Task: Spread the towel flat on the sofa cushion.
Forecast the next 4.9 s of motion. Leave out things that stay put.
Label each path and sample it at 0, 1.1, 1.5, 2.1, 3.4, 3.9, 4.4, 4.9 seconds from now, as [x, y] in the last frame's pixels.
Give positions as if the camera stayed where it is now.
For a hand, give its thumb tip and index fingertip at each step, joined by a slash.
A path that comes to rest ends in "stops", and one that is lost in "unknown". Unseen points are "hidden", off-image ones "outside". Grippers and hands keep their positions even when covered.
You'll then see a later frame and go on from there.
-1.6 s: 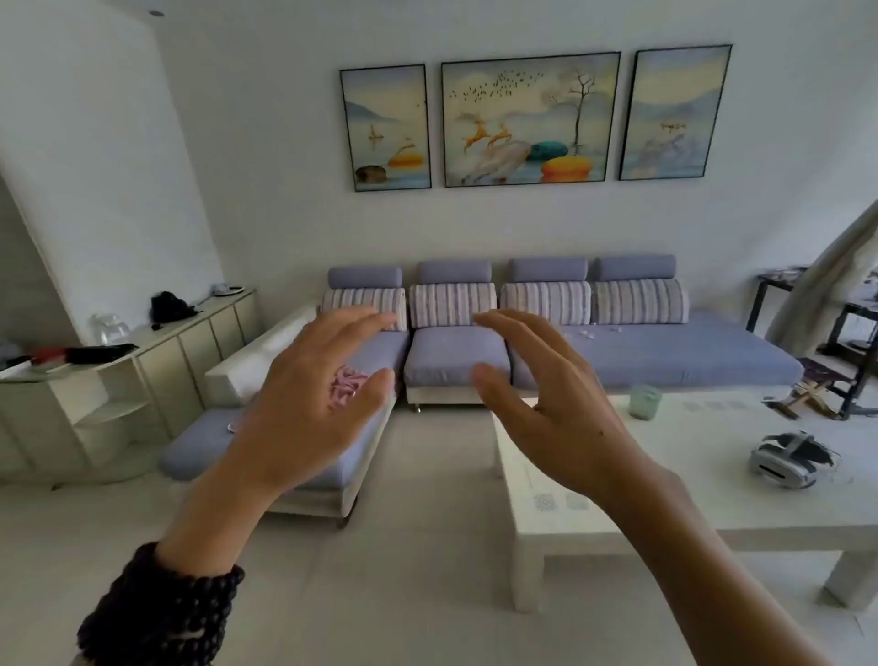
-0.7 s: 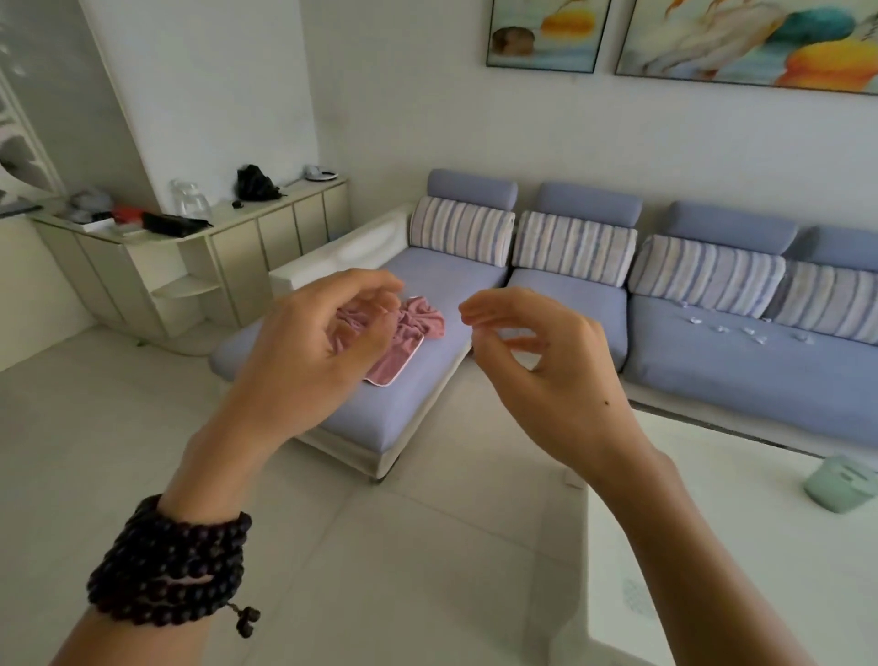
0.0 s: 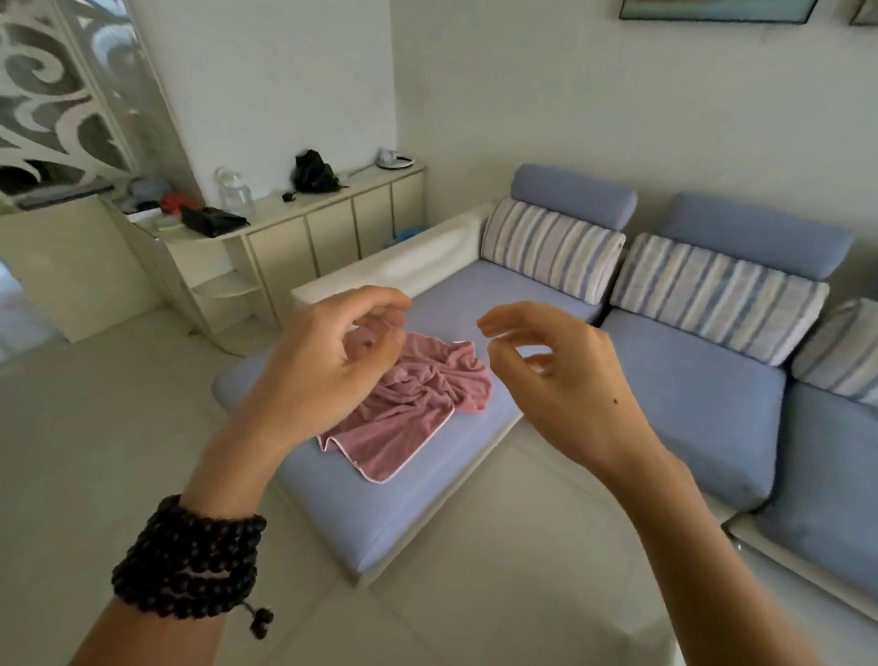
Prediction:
pink towel with white trim: [407, 398] [407, 398] [407, 398] [407, 398] [436, 363] [430, 359] [473, 335] [528, 315]
left hand: [396, 334]/[410, 307] [455, 192]/[460, 185] [457, 240]/[459, 235] [444, 330]/[450, 326] [442, 329]/[440, 330] [482, 336]/[476, 338] [502, 307]/[494, 310] [549, 290]/[542, 293]
right hand: [500, 346]/[481, 324] [486, 194]/[479, 189] [481, 237]/[475, 232] [470, 339]/[467, 332] [508, 338]/[506, 340] [491, 334]/[494, 338] [520, 309]/[520, 316] [569, 295]/[571, 303]

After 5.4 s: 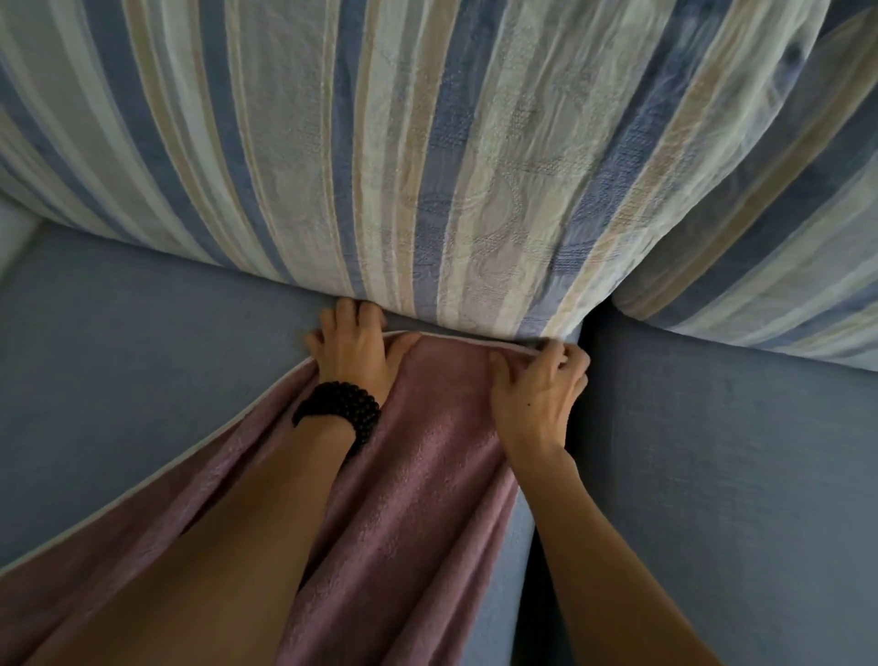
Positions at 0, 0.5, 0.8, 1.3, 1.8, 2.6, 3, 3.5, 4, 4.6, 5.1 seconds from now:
pink towel with white trim: [370, 515] [244, 634] hidden hidden hidden outside outside outside hidden outside hidden
left hand: [411, 331]/[378, 334] [402, 388]/[395, 372] [307, 407]/[321, 381] [4, 578]/[20, 542] outside outside [95, 256]/[39, 238] [166, 312]/[165, 296] [292, 308]/[307, 291] [396, 391]/[400, 341] [408, 493]/[410, 465]
right hand: [500, 357]/[540, 348] [451, 409]/[492, 359] [384, 411]/[413, 361] [146, 491]/[129, 470] [113, 438]/[124, 434] [157, 271]/[147, 270] [124, 317]/[120, 275] [223, 315]/[206, 301] [344, 323]/[339, 309] [420, 402]/[427, 354] [485, 501]/[468, 468]

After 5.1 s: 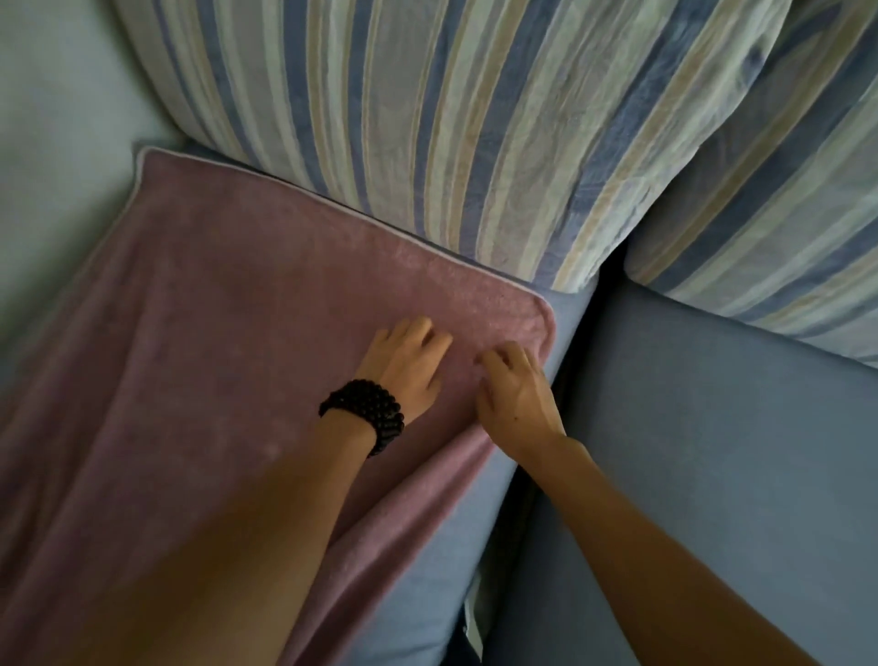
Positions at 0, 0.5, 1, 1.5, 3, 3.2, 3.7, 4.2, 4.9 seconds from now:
pink towel with white trim: [268, 398] [188, 525] [234, 518] [220, 537] outside outside outside outside outside
left hand: [431, 372]/[436, 352] [369, 623]/[364, 617] [358, 662]/[361, 626] outside outside outside outside outside outside
right hand: [490, 389]/[480, 366] [442, 584]/[412, 568] [447, 549]/[417, 550] [485, 564]/[457, 558] outside outside outside outside outside

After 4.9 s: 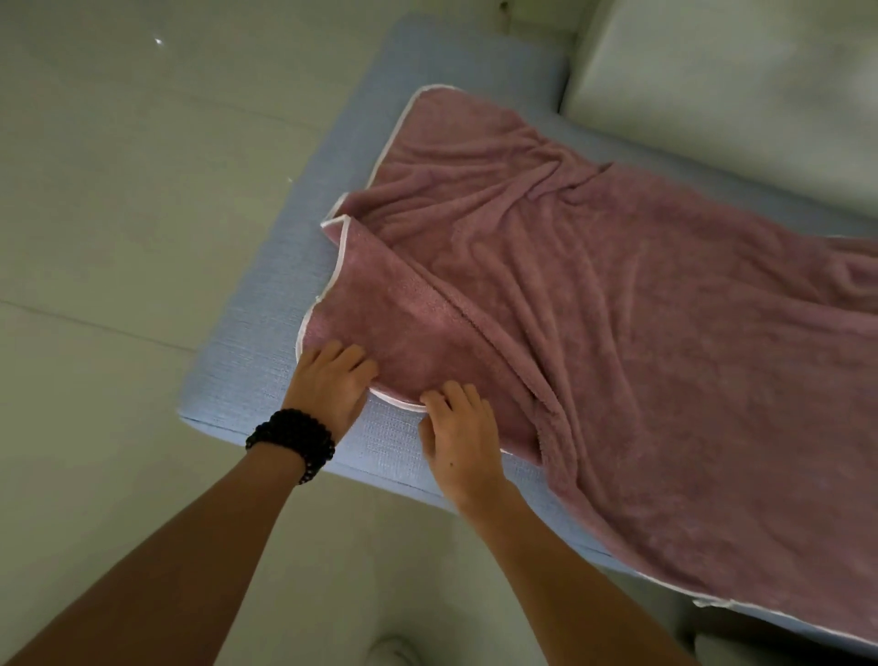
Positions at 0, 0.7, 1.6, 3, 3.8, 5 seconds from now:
pink towel with white trim: [631, 357] [555, 362] [629, 236] [547, 165] [600, 216] [721, 306]
left hand: [351, 394]/[360, 386] [235, 494]/[252, 466] [417, 133]/[409, 136] [397, 53]/[390, 56] [491, 127]/[488, 97] [726, 171]/[719, 182]
right hand: [432, 421]/[429, 411] [325, 485]/[316, 461] [463, 170]/[468, 155] [469, 84]/[466, 80] [520, 126]/[533, 114] [846, 218]/[828, 209]

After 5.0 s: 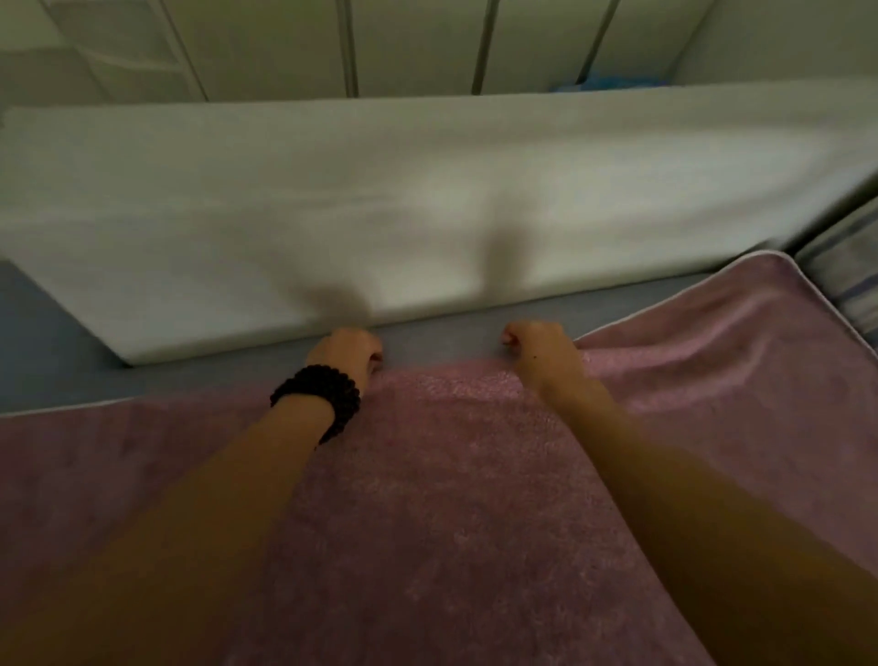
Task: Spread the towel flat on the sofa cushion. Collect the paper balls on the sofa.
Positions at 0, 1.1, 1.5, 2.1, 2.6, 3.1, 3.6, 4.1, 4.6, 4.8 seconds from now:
pink towel with white trim: [453, 515] [449, 499] [449, 487] [570, 452] [586, 445] [624, 498] stops
left hand: [367, 354]/[370, 365] [372, 360]/[380, 352] [367, 361]/[372, 349] [600, 342]/[606, 309] [628, 336]/[612, 298] [659, 323]/[652, 281] outside unknown
right hand: [524, 351]/[505, 339] [511, 334]/[512, 344] [490, 343]/[488, 329] [648, 314]/[632, 301] [632, 293]/[631, 279] [700, 323]/[715, 298] outside unknown

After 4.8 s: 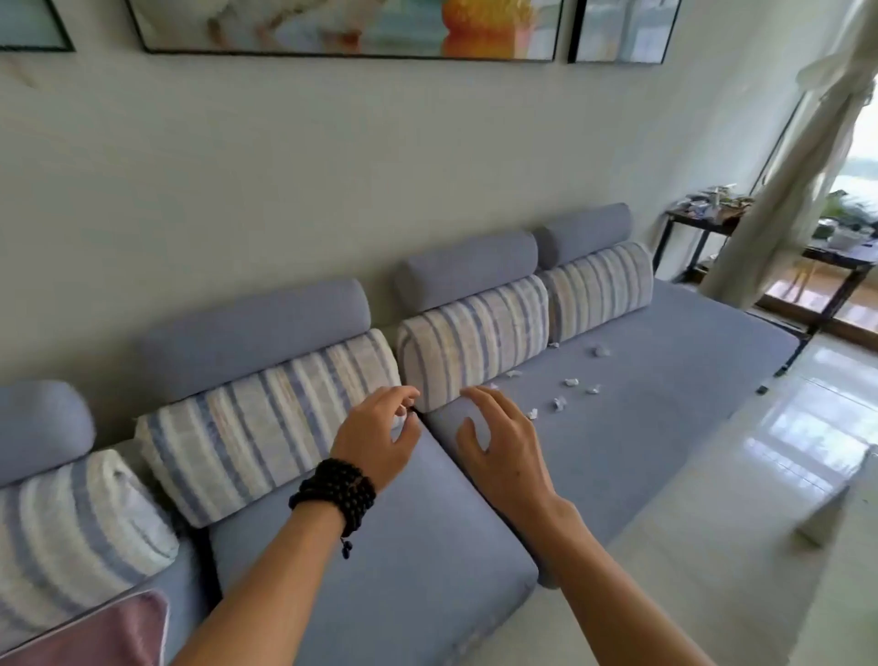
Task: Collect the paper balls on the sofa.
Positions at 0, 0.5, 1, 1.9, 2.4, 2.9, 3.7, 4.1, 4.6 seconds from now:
small white paper ball: [554, 345] [554, 345] [554, 345] [554, 345] [559, 348] [565, 356] [565, 416] hidden hidden
small cream paper ball: [571, 382] [571, 382] [571, 382] [585, 383] [589, 374] hidden hidden hidden hidden
crumpled white paper ball: [558, 402] [558, 402] [558, 402] [558, 402] [558, 402] [582, 395] hidden hidden hidden
left hand: [411, 411]/[417, 393] [585, 342]/[590, 335] [585, 330]/[585, 323] [603, 391]/[593, 385] [600, 379]/[593, 383] [588, 385]/[579, 389] [518, 385]/[520, 379] [523, 389]/[520, 389] [499, 402]/[503, 386]
right hand: [466, 420]/[464, 390] [634, 352]/[627, 339] [621, 321]/[617, 315] [596, 358]/[594, 352] [568, 346]/[562, 341] [564, 350]/[568, 353] [568, 418]/[569, 415] [537, 408]/[531, 404] [535, 421]/[537, 418]

